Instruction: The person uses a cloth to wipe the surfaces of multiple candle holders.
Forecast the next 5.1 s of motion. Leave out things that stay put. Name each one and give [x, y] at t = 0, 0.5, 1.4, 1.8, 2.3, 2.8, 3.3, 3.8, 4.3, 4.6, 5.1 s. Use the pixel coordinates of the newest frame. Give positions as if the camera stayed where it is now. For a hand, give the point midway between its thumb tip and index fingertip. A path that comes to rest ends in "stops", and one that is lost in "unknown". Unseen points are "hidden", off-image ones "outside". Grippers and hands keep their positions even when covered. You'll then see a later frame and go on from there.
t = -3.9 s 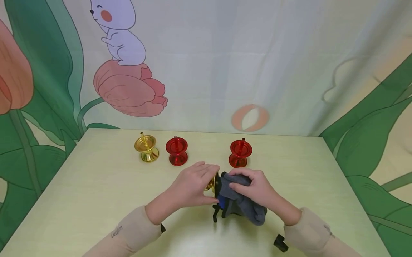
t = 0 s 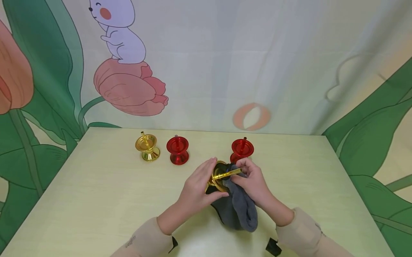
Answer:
gold candle holder: [217, 177] [216, 188] [219, 186] [219, 177] [218, 175] [217, 181] [219, 178] [213, 178] [210, 172] [212, 174] [215, 175]
gray and blue cloth: [237, 201] [240, 202] [241, 201] [239, 198] [238, 200] [238, 199] [238, 202] [238, 196] [234, 188] [232, 195] [233, 198]
left hand: [222, 174] [222, 177] [225, 178] [220, 169] [222, 172] [223, 171] [223, 174] [217, 170] [209, 161] [212, 163] [213, 170]

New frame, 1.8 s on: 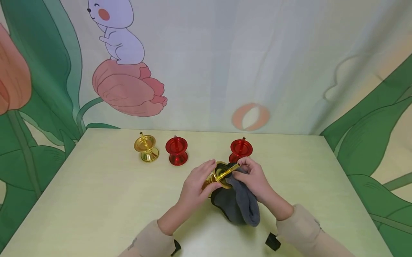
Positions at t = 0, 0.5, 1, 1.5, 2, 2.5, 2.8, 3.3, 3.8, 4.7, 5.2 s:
gold candle holder: [218, 178] [217, 175] [216, 181] [218, 178] [213, 178] [209, 173] [211, 175] [214, 175] [221, 182] [217, 175] [225, 190]
gray and blue cloth: [238, 198] [237, 200] [237, 199] [237, 202] [237, 196] [233, 189] [231, 196] [232, 198] [240, 198] [237, 196] [243, 202]
left hand: [219, 170] [221, 172] [222, 172] [222, 174] [216, 171] [208, 162] [211, 163] [212, 171] [218, 172] [217, 169] [221, 178]

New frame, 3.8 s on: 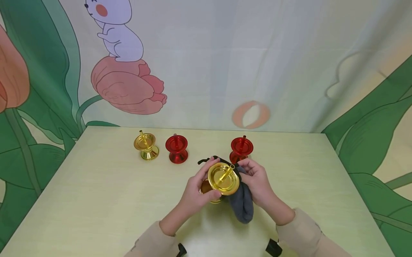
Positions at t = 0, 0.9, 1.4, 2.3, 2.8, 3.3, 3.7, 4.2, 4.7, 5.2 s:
gold candle holder: [221, 181] [217, 174] [225, 189] [220, 180] [220, 178] [219, 174] [223, 179] [221, 174] [225, 188] [226, 175]
left hand: [218, 170] [217, 167] [221, 177] [214, 172] [209, 160] [217, 164] [217, 161] [218, 164] [223, 176] [218, 166]

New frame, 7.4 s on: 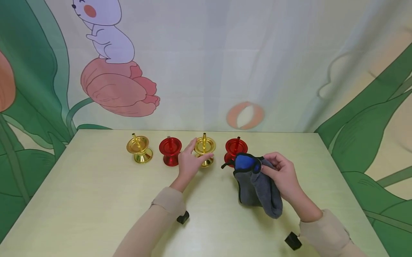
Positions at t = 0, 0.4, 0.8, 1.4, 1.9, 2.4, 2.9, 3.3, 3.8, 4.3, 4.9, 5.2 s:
red candle holder: [236, 150] [236, 150] [236, 150] [236, 150] [236, 150] [237, 151] [238, 152] [244, 160] [244, 182] [232, 186] [228, 187] [228, 185]
gray and blue cloth: [257, 186] [258, 186] [259, 187] [262, 185] [272, 187] [276, 190] [277, 190] [282, 187] [272, 181] [254, 191] [250, 200] [249, 200]
left hand: [205, 144] [204, 144] [203, 145] [224, 141] [236, 143] [235, 146] [237, 147] [242, 156] [242, 175] [235, 176] stops
right hand: [256, 161] [257, 162] [258, 162] [263, 161] [274, 162] [278, 164] [280, 165] [286, 162] [275, 159] [245, 167] [241, 172] [242, 172]

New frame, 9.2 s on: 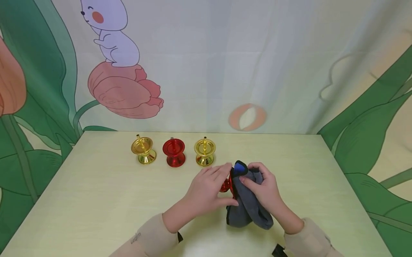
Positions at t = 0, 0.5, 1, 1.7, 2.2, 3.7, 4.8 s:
red candle holder: [227, 185] [223, 188] [220, 179] [228, 189] [226, 187] [226, 190] [227, 181]
gray and blue cloth: [247, 199] [246, 198] [252, 198] [245, 207] [247, 207] [244, 209] [244, 204]
left hand: [233, 180] [229, 182] [223, 175] [233, 183] [230, 180] [225, 177] [226, 174]

